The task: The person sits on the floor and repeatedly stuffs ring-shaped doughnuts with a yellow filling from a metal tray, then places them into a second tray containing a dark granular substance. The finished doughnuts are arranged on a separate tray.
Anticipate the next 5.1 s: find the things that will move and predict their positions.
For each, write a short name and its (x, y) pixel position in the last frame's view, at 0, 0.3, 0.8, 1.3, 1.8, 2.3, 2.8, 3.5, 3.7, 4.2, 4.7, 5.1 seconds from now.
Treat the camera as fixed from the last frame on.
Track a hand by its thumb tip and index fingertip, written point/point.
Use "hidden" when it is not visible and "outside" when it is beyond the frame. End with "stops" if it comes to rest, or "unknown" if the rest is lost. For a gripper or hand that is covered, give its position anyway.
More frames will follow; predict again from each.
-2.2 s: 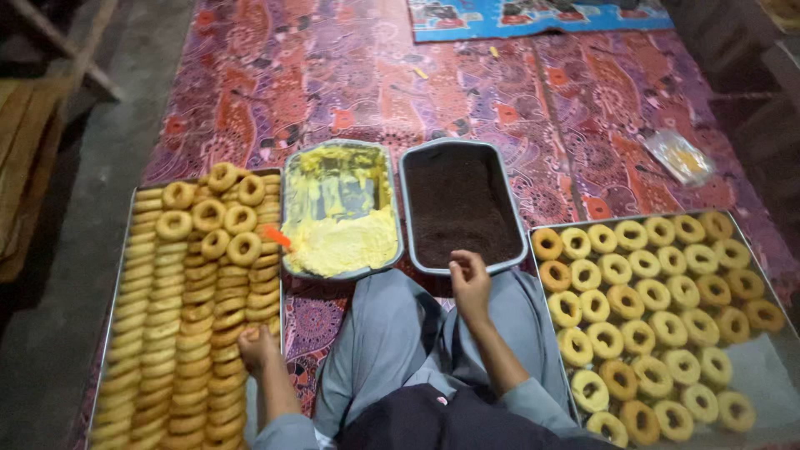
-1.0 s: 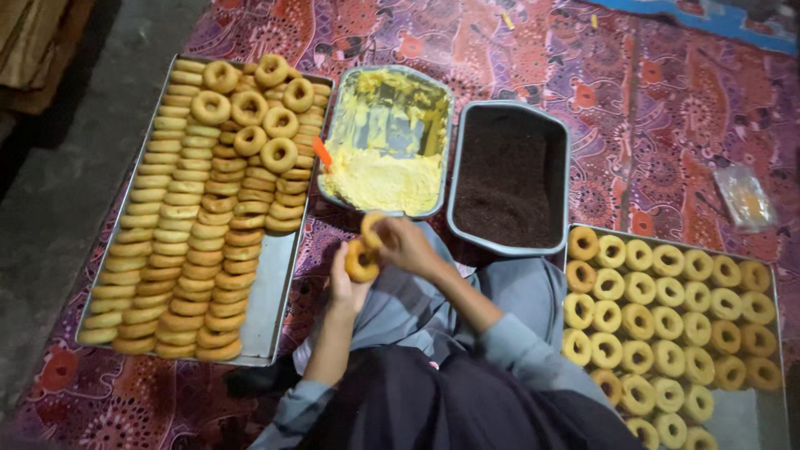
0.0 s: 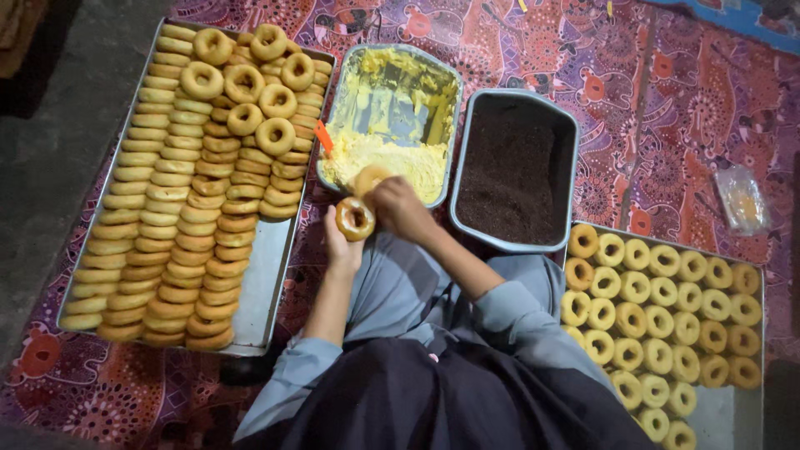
golden ring doughnut: (371, 181) (364, 193) (363, 208) (406, 182) (511, 212) (529, 223) (517, 197) (759, 422) (739, 413) (719, 415) stops
golden ring doughnut: (354, 219) (350, 217) (352, 224) (372, 222) (437, 210) (493, 201) (514, 211) hidden hidden hidden hidden hidden
left hand: (327, 208)/(350, 200) (324, 214)/(351, 201) (333, 215)/(357, 201) (349, 226)/(367, 213) (424, 209)/(430, 202) (487, 196)/(485, 199) (498, 199)/(514, 197) (325, 235)/(314, 227) (299, 266)/(292, 262) (292, 264)/(276, 260) (263, 202)/(267, 203) (282, 226)/(261, 222)
right hand: (376, 213)/(371, 201) (378, 216)/(370, 204) (383, 228)/(373, 213) (406, 200)/(396, 190) (506, 219)/(509, 213) (558, 224)/(552, 213) (546, 209)/(550, 201) (784, 421)/(788, 422) (765, 408)/(763, 409) (756, 411)/outside (567, 253)/(577, 244) (428, 248)/(426, 235)

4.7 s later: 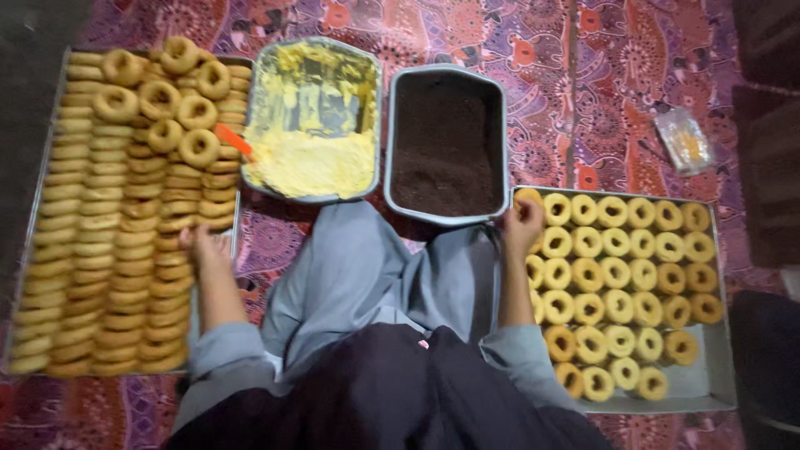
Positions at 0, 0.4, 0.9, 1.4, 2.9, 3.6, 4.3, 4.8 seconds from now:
golden ring doughnut: hidden (218, 228) (368, 236) (357, 233) (320, 164) (286, 188) (315, 189) (458, 177)
golden ring doughnut: hidden (214, 238) (338, 246) (336, 232) (292, 212) (283, 217) (308, 207) (428, 172)
left hand: (198, 207)/(206, 207) (224, 228)/(202, 227) (324, 251)/(321, 231) (318, 213)/(332, 199) (266, 216)/(282, 200) (262, 211)/(279, 199) (288, 202)/(307, 190) (428, 189)/(422, 181)
right hand: (508, 209)/(515, 198) (365, 224)/(362, 212) (379, 239)/(371, 229) (359, 248)/(359, 232) (314, 178)/(308, 164) (292, 207)/(286, 193) (324, 205)/(322, 187) (470, 180)/(467, 173)

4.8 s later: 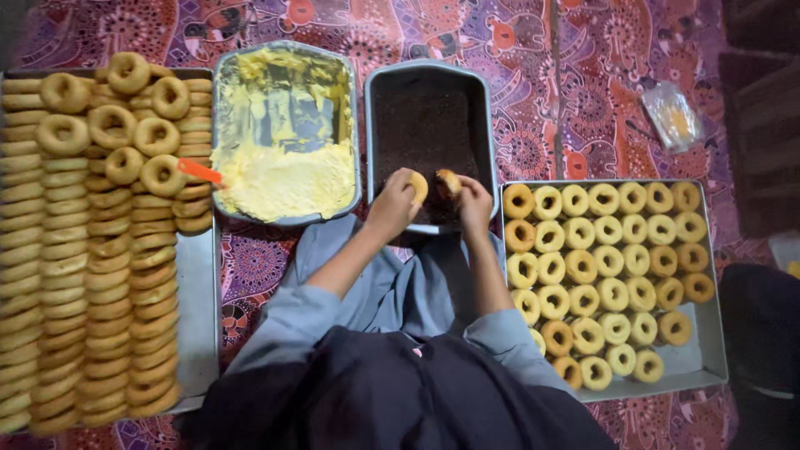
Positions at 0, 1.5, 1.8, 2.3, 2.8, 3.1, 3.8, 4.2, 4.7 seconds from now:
golden ring doughnut: (448, 185) (684, 366) (677, 355) (675, 362) stops
golden ring doughnut: hidden hidden hidden hidden hidden (181, 224) (346, 272) (315, 278) (263, 194)
golden ring doughnut: hidden hidden hidden hidden hidden (174, 239) (336, 290) (318, 288) (266, 263)
left hand: (417, 206)/(409, 198) (322, 226)/(321, 215) (297, 233)/(297, 226) (221, 273)/(215, 267) (199, 208)/(177, 202) (189, 227)/(181, 230) (316, 279)/(330, 260) (300, 279)/(301, 265) (234, 267)/(255, 252)
right hand: (460, 190)/(456, 181) (713, 360)/(722, 356) (695, 344)/(695, 335) (651, 349)/(681, 345) (540, 270)/(544, 261) (425, 250)/(422, 241) (354, 291)/(350, 264) (319, 294)/(322, 275) (266, 206)/(257, 199)

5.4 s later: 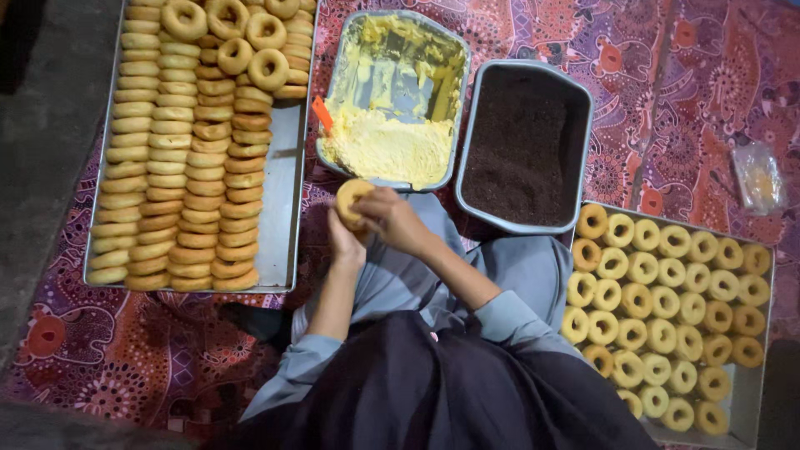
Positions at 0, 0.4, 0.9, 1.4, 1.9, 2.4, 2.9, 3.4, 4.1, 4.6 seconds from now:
golden ring doughnut: (356, 198) (366, 202) (426, 199) (532, 188) (527, 163) (619, 254) outside (783, 378) (753, 388) (753, 388)
golden ring doughnut: (350, 215) (357, 218) (390, 212) (503, 184) (489, 185) (606, 262) hidden hidden hidden hidden
left hand: (333, 208)/(352, 198) (338, 209)/(358, 197) (371, 208)/(389, 198) (502, 197)/(497, 184) (482, 175)/(494, 170) (512, 198)/(508, 180) (331, 220)/(315, 213) (299, 254)/(284, 253) (260, 272)/(230, 272) (248, 262)/(210, 276)
right hand: (373, 213)/(368, 199) (378, 215)/(374, 202) (425, 228)/(423, 210) (546, 196)/(544, 188) (527, 189)/(532, 174) (637, 270)/(633, 261) outside (797, 376)/(793, 381) (687, 345)/(712, 343) (585, 281)/(595, 276)

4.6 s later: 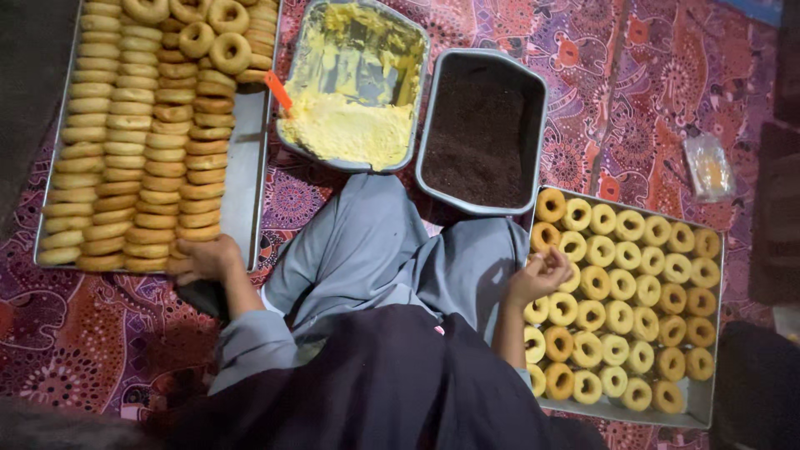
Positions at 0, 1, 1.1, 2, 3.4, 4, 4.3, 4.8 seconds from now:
browned ring doughnut: hidden (351, 241) (362, 233) (416, 206) (372, 124) (335, 148) (377, 153) (498, 175)
golden ring doughnut: hidden (373, 236) (395, 225) (371, 233) (331, 184) (332, 183) (356, 180) (464, 165)
left hand: (213, 236)/(174, 248) (356, 230)/(345, 218) (352, 227)/(346, 214) (343, 216)/(375, 216) (307, 186)/(325, 175) (313, 181)/(332, 169) (338, 177)/(359, 166) (462, 180)/(455, 173)
right hand: (541, 255)/(550, 250) (370, 256)/(373, 223) (397, 235)/(397, 208) (399, 227)/(413, 207) (367, 145)/(361, 136) (349, 176)/(342, 162) (386, 178)/(380, 158) (512, 180)/(511, 169)

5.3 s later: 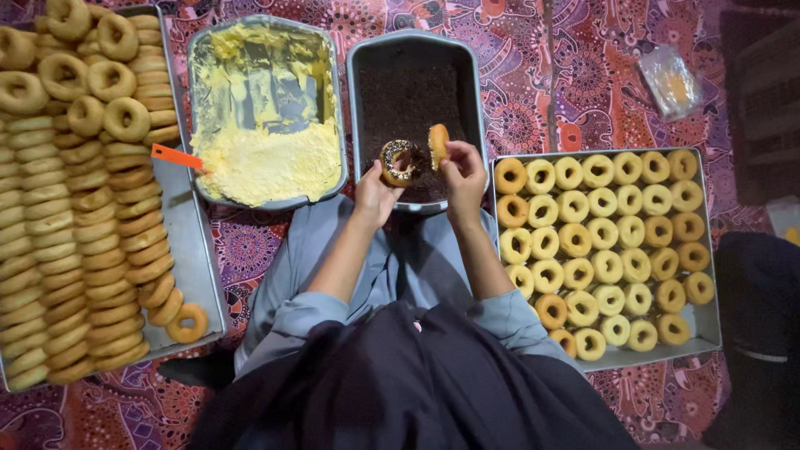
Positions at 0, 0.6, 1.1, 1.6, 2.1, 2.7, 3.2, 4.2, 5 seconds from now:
browned ring doughnut: (439, 146) (451, 162) (417, 144) (641, 258) (726, 310) (705, 294) (703, 308) hidden hidden
golden ring doughnut: (401, 162) (397, 147) (406, 165) (629, 269) hidden hidden hidden hidden hidden
orange spatula: (176, 157) (176, 157) (176, 157) (176, 157) (176, 157) (176, 157) (176, 157) (198, 115) (317, 98)
left hand: (376, 160)/(397, 154) (383, 144)/(390, 144) (393, 153)/(407, 145) (360, 224)/(355, 209) (328, 213)/(303, 200) (297, 207)/(278, 202) (273, 219)/(267, 229) (255, 234)/(260, 213) (269, 212)/(265, 201)
right hand: (443, 163)/(446, 148) (457, 175)/(460, 163) (435, 147)/(461, 122) (656, 264)/(651, 250) (737, 307)/(736, 304) (705, 287)/(712, 286) (667, 293)/(695, 293) (203, 160)/(193, 131) (344, 102)/(346, 103)

